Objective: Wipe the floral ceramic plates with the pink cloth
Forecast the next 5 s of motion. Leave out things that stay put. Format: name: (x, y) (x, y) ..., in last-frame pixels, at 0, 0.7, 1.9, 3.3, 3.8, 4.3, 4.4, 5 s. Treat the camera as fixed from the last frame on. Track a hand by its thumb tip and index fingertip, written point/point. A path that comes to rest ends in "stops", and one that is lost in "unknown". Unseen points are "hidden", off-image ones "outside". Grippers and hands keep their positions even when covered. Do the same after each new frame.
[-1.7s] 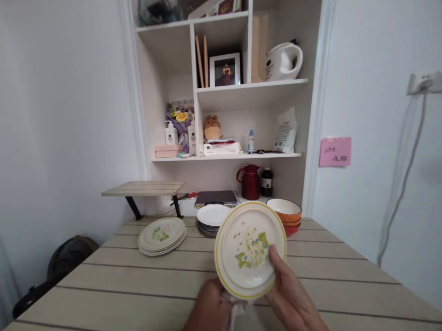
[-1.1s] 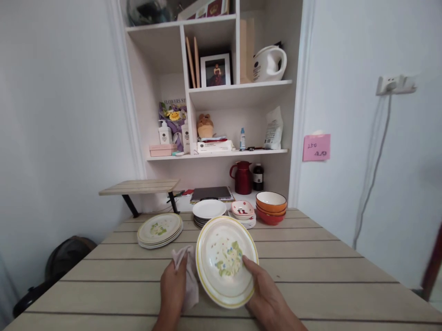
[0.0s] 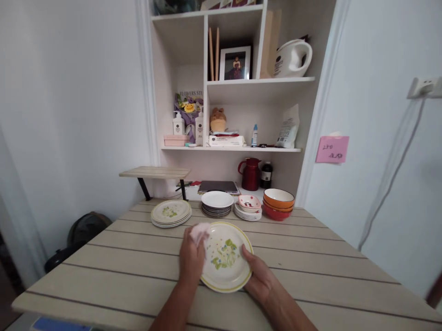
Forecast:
yellow-rimmed floral ceramic plate: (224, 257) (224, 249) (221, 248) stops
pink cloth: (200, 234) (220, 249) (218, 250) (225, 237) (221, 248) (220, 229) (220, 229) (234, 243)
left hand: (201, 235)/(200, 226) (219, 260)/(221, 239) (218, 265)/(230, 252) (226, 241)/(229, 227) (220, 256)/(231, 240) (221, 237)/(229, 224) (220, 238)/(226, 226) (229, 249)/(243, 243)
right hand: (238, 244)/(223, 245) (240, 236)/(225, 237) (237, 231)/(221, 234) (240, 230)/(225, 228) stops

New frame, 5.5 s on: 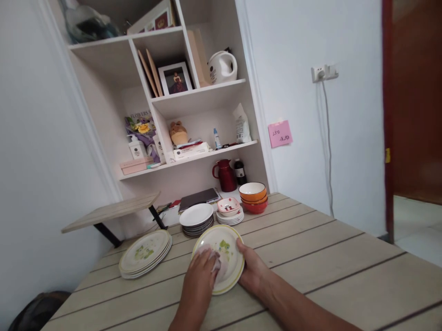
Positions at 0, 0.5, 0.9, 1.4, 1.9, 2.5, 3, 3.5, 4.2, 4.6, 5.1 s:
yellow-rimmed floral ceramic plate: (218, 259) (212, 274) (220, 258) (214, 281) (224, 259) (218, 277) (215, 287) (222, 268) (218, 272) (219, 269) (224, 262)
pink cloth: (212, 262) (212, 257) (212, 259) (210, 254) (227, 269) (208, 257) (225, 263) (220, 266) (203, 262) (225, 262) (213, 263)
left hand: (212, 270)/(219, 255) (209, 264)/(217, 245) (210, 270)/(217, 253) (211, 265)/(214, 242) (228, 282)/(234, 267) (208, 267)/(207, 245) (227, 274)/(232, 254) (219, 276)/(224, 259) (206, 267)/(207, 251) (228, 277)/(232, 255) (216, 274)/(214, 252)
right hand: (233, 240)/(215, 243) (226, 243)/(212, 249) (233, 239)/(219, 241) (224, 249)/(213, 255) (237, 241)/(223, 244) (228, 250)/(217, 255) (226, 249)/(215, 255) (232, 251)/(224, 250) (228, 251)/(221, 252) (229, 249)/(221, 250) (234, 247)/(225, 246)

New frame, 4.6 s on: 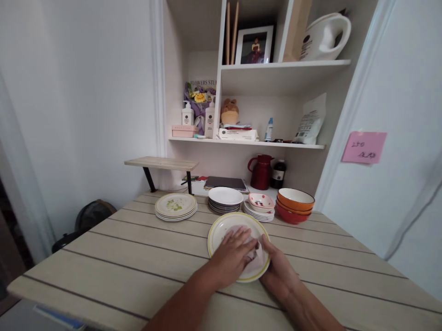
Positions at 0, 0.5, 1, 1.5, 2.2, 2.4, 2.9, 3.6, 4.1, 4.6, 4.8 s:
yellow-rimmed floral ceramic plate: (239, 247) (244, 244) (231, 256) (241, 246) (243, 243) (234, 252) (237, 250) (237, 248) (242, 246) (236, 245) (237, 250)
pink cloth: (244, 245) (231, 240) (230, 233) (246, 252) (240, 249) (243, 245) (233, 242) (239, 247) stops
left hand: (248, 258)/(258, 242) (234, 250)/(236, 231) (232, 239)/(235, 220) (247, 263)/(259, 242) (243, 258)/(252, 241) (246, 257)/(257, 237) (236, 248)/(241, 231) (245, 263)/(252, 233) (219, 217)/(223, 211) (219, 229)/(224, 223) (219, 229)/(223, 223)
right hand: (256, 236)/(246, 233) (259, 237)/(248, 232) (251, 235)/(236, 232) (259, 234)/(246, 231) (261, 234)/(249, 231) (255, 234)/(241, 232) (256, 236)/(243, 232) (258, 235)/(246, 233) (263, 233)/(246, 232) (254, 229)/(266, 216) (255, 236)/(243, 210)

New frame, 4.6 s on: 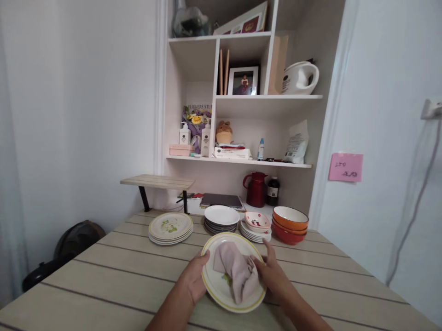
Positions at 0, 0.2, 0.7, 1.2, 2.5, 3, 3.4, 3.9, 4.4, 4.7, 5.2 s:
pink cloth: (235, 269) (235, 269) (216, 255) (236, 279) (230, 245) (219, 263) (242, 273) (221, 258) (222, 278) (229, 253) (221, 275)
right hand: (252, 252)/(264, 238) (253, 261)/(240, 232) (223, 262)/(212, 246) (244, 285)/(231, 275) (243, 256)/(233, 245) (227, 273)/(221, 256) (246, 278)/(242, 263) (227, 263)/(225, 250) (232, 287)/(228, 272) (237, 260)/(232, 244) (231, 283)/(224, 266)

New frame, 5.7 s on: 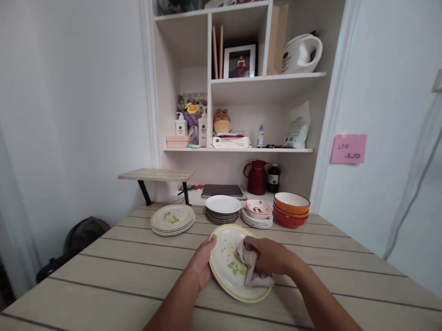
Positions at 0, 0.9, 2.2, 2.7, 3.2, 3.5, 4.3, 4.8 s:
pink cloth: (251, 264) (253, 271) (243, 251) (225, 255) (252, 275) (225, 256) (235, 254) (225, 242)
right hand: (258, 268)/(249, 254) (262, 275)/(249, 267) (250, 257)/(241, 243) (233, 265)/(226, 250) (258, 281)/(251, 267) (231, 264)/(223, 247) (247, 267)/(233, 238) (234, 255)/(222, 234)

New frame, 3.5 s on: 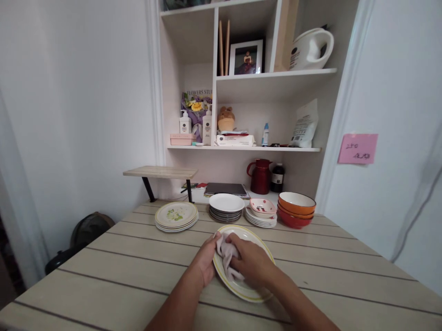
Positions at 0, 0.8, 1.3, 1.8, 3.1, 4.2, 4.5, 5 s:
pink cloth: (229, 254) (239, 252) (229, 240) (234, 276) (247, 254) (226, 270) (233, 264) (235, 257)
right hand: (235, 261)/(227, 244) (251, 265)/(237, 236) (237, 253)/(226, 232) (249, 289)/(230, 266) (256, 258)/(249, 250) (242, 277)/(225, 254) (257, 284)/(235, 239) (246, 261)/(232, 252)

